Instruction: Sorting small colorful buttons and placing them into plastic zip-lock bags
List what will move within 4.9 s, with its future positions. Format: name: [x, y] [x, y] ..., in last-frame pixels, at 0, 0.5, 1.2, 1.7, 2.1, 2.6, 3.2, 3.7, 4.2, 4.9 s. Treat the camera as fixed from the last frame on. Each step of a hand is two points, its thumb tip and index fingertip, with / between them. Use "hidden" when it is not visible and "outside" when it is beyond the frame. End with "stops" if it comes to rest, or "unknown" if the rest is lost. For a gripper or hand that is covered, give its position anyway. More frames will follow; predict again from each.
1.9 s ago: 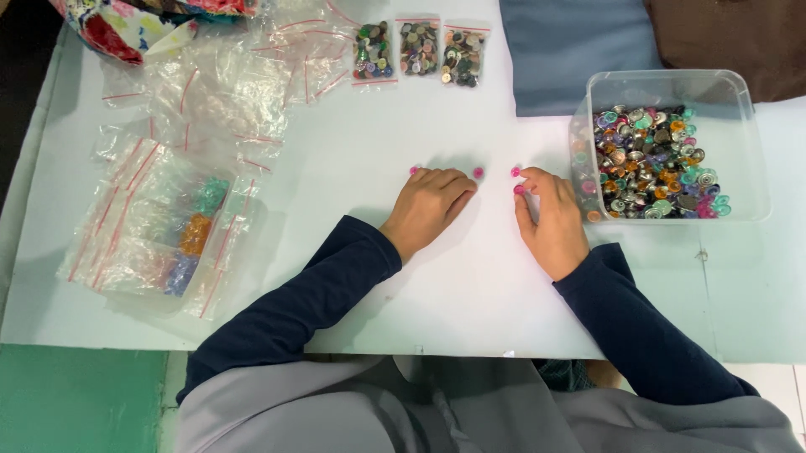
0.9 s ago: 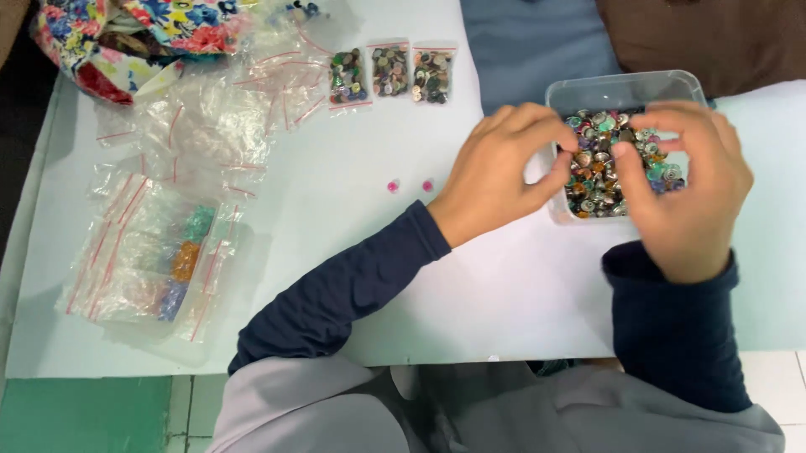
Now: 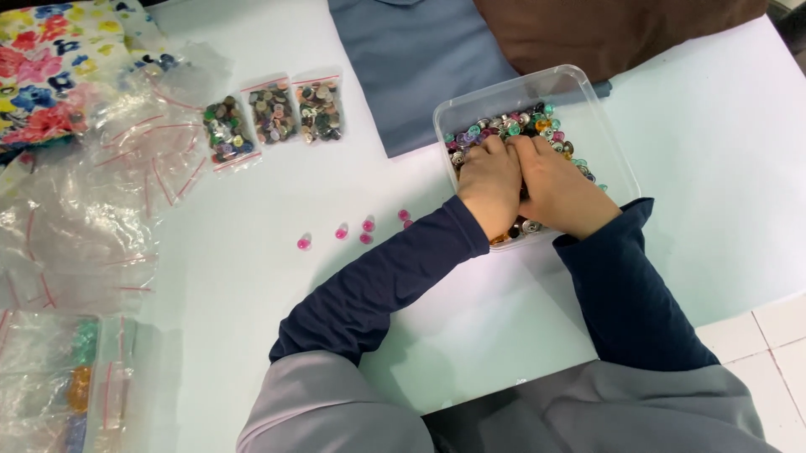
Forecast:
pink button: hidden hidden hidden hidden hidden [516, 143] [517, 149] [544, 129] [558, 117] [558, 122]
pink button: hidden hidden hidden hidden hidden hidden hidden hidden [543, 123] [376, 170]
left hand: [501, 182]/[497, 155] [515, 143]/[519, 132] [513, 113]/[534, 104] [510, 112]/[535, 100] [512, 120]/[531, 102] [517, 125]/[535, 112] [514, 131]/[534, 107] [534, 137]/[552, 96] [536, 136]/[556, 97] [381, 180]/[377, 153]
right hand: [512, 207]/[504, 149] [527, 162]/[527, 134] [559, 137]/[543, 102] [576, 134]/[557, 97] [529, 143]/[531, 119] [520, 148]/[520, 130] [522, 148]/[519, 141] [546, 134]/[537, 115] [547, 121]/[555, 99] [566, 129]/[552, 107]

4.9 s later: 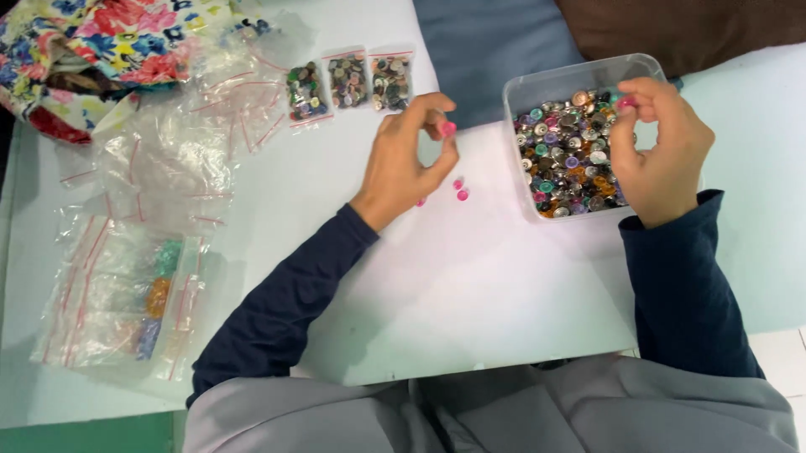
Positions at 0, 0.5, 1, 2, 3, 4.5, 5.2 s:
pink button: [626, 102] [491, 164] [394, 208] stops
pink button: [447, 127] hidden hidden [359, 212] stops
left hand: [449, 138]/[451, 111] [331, 215]/[334, 208] [356, 215]/[356, 207] [363, 219]/[364, 199] [367, 212]/[368, 182] [559, 177]/[569, 138] [568, 125]/[591, 96]
right hand: [632, 111]/[622, 87] [415, 244]/[411, 241] [397, 211]/[389, 203] [396, 207]/[384, 201] [420, 211]/[413, 196] [567, 179]/[574, 144] [598, 126]/[605, 119]

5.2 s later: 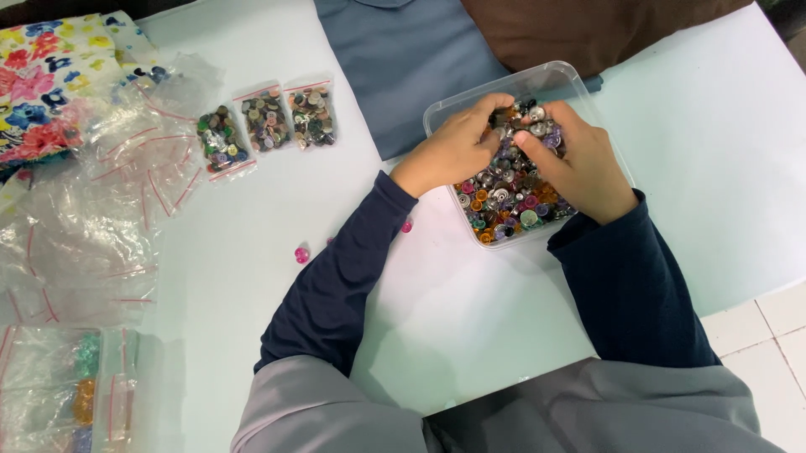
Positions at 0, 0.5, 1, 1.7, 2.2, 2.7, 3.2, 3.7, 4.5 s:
pink button: hidden hidden hidden hidden hidden hidden [504, 132] [265, 210] [263, 278]
pink button: hidden hidden hidden hidden [532, 143] [525, 144] [518, 146] [533, 121] [270, 276]
left hand: [494, 135]/[512, 100] [500, 196]/[506, 151] [490, 181]/[492, 167] [507, 180]/[506, 134] [508, 187]/[498, 176] [499, 155]/[511, 147] [507, 142]/[512, 123] [275, 213]/[268, 213] [267, 281]/[262, 273]
right hand: [523, 132]/[530, 123] [521, 175]/[509, 152] [512, 207]/[506, 173] [526, 149]/[512, 138] [539, 143]/[520, 121] [533, 143]/[527, 109] [516, 152]/[511, 140] [534, 129]/[526, 116] [279, 276]/[256, 261]

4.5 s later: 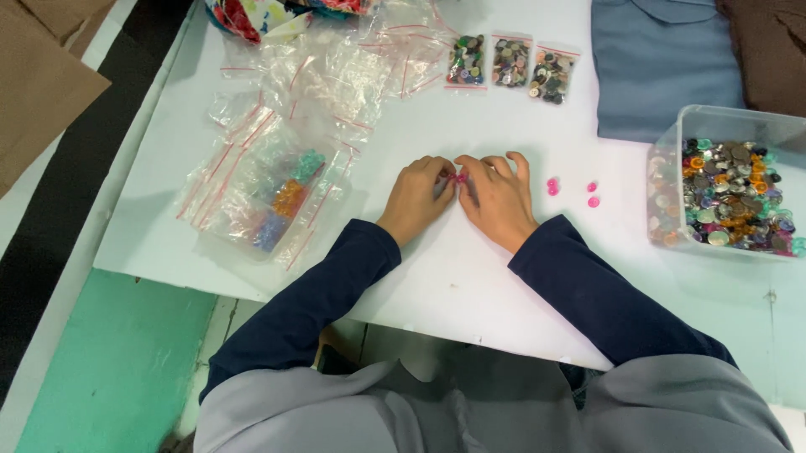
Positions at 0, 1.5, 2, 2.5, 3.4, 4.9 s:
small clear zip-lock bag: hidden [426, 146] [452, 174] [507, 189] [499, 241] [484, 213]
left hand: [452, 183]/[452, 174] [422, 178]/[426, 161] [441, 165]/[440, 135] [509, 184]/[517, 192] [492, 204]/[510, 209] [487, 159]/[509, 187]
right hand: [465, 184]/[460, 161] [435, 170]/[435, 159] [465, 176]/[463, 176] [533, 192]/[528, 193] [517, 199]/[513, 202] [517, 200]/[514, 188]

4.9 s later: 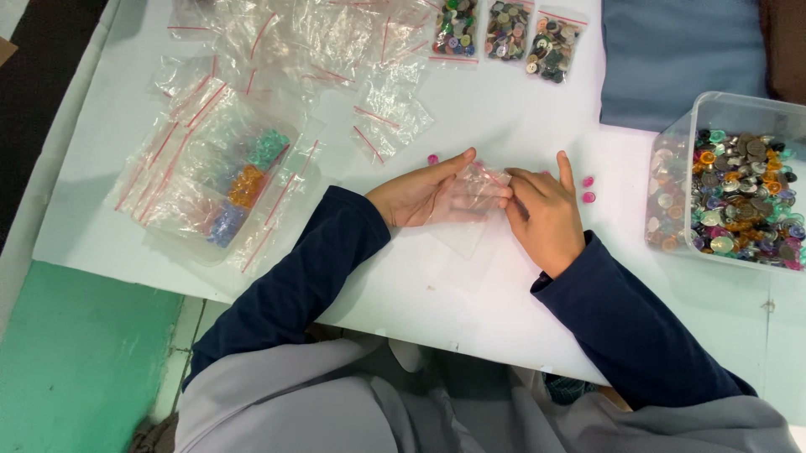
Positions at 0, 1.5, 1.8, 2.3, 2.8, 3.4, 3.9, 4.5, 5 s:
small clear zip-lock bag: [469, 211] [461, 207] [463, 206] [466, 209] [479, 215] [480, 212] [479, 208] [434, 189] [440, 183]
pink button: [516, 172] [516, 172] [516, 170] [515, 179] [535, 173] [485, 201] [485, 196] [436, 223] [436, 213]
pink button: hidden hidden hidden hidden [546, 174] [487, 205] [487, 202] [438, 199] [445, 192]
left hand: [474, 150]/[498, 183] [468, 143]/[502, 172] [471, 143]/[503, 171] [478, 149]/[493, 178] [497, 177]/[507, 190] [489, 160]/[497, 184] [489, 165]/[500, 179] [417, 150]/[462, 162] [433, 148]/[473, 163]
right hand: [507, 194]/[504, 182] [509, 188]/[513, 175] [521, 180]/[520, 166] [518, 180]/[518, 174] [539, 172]/[530, 165] [518, 193]/[504, 178] [516, 188]/[512, 187] [484, 207]/[479, 167] [481, 203]/[475, 189]

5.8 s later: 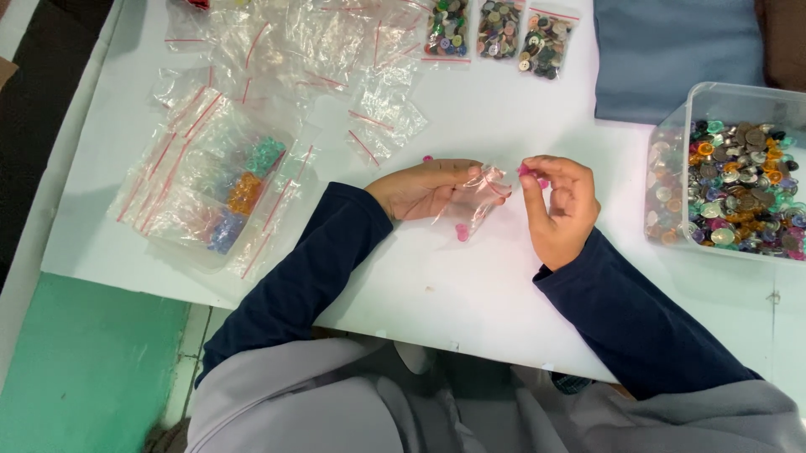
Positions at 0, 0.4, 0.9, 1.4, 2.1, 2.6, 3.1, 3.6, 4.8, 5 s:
small clear zip-lock bag: [471, 201] [475, 204] [450, 231] [452, 228] [482, 204] [495, 177] [479, 147] [495, 161] [486, 147] [488, 150]
pink button: [524, 171] [500, 192] hidden hidden hidden hidden hidden hidden hidden hidden
pink button: [543, 182] [543, 182] [543, 182] [543, 182] [543, 182] [543, 182] [548, 177] [554, 171] hidden hidden
pink button: [585, 192] [585, 192] [585, 192] [585, 192] hidden hidden hidden hidden hidden [554, 186]
pink button: [528, 174] [504, 196] hidden hidden hidden hidden hidden hidden hidden hidden
pink button: [428, 159] [428, 159] [428, 159] [464, 162] [524, 168] [500, 171] hidden hidden hidden hidden
pink button: hidden hidden [436, 170] [470, 170] [528, 171] [505, 173] hidden hidden hidden hidden
left hand: [482, 168]/[495, 176] [482, 174]/[494, 179] [444, 226]/[464, 228] [448, 212]/[457, 215] [481, 174]/[504, 173] [492, 144]/[518, 142] [463, 115]/[491, 107] [494, 132]/[521, 127] [476, 109]/[505, 112] [482, 114]/[511, 116]
right hand: [526, 177]/[542, 165] [513, 183]/[509, 165] [457, 212]/[449, 171] [448, 203]/[442, 187] [527, 176]/[534, 167] [563, 171]/[545, 161] [538, 182]/[536, 174] [547, 171]/[545, 162] [577, 191]/[582, 168] [558, 189]/[554, 182]

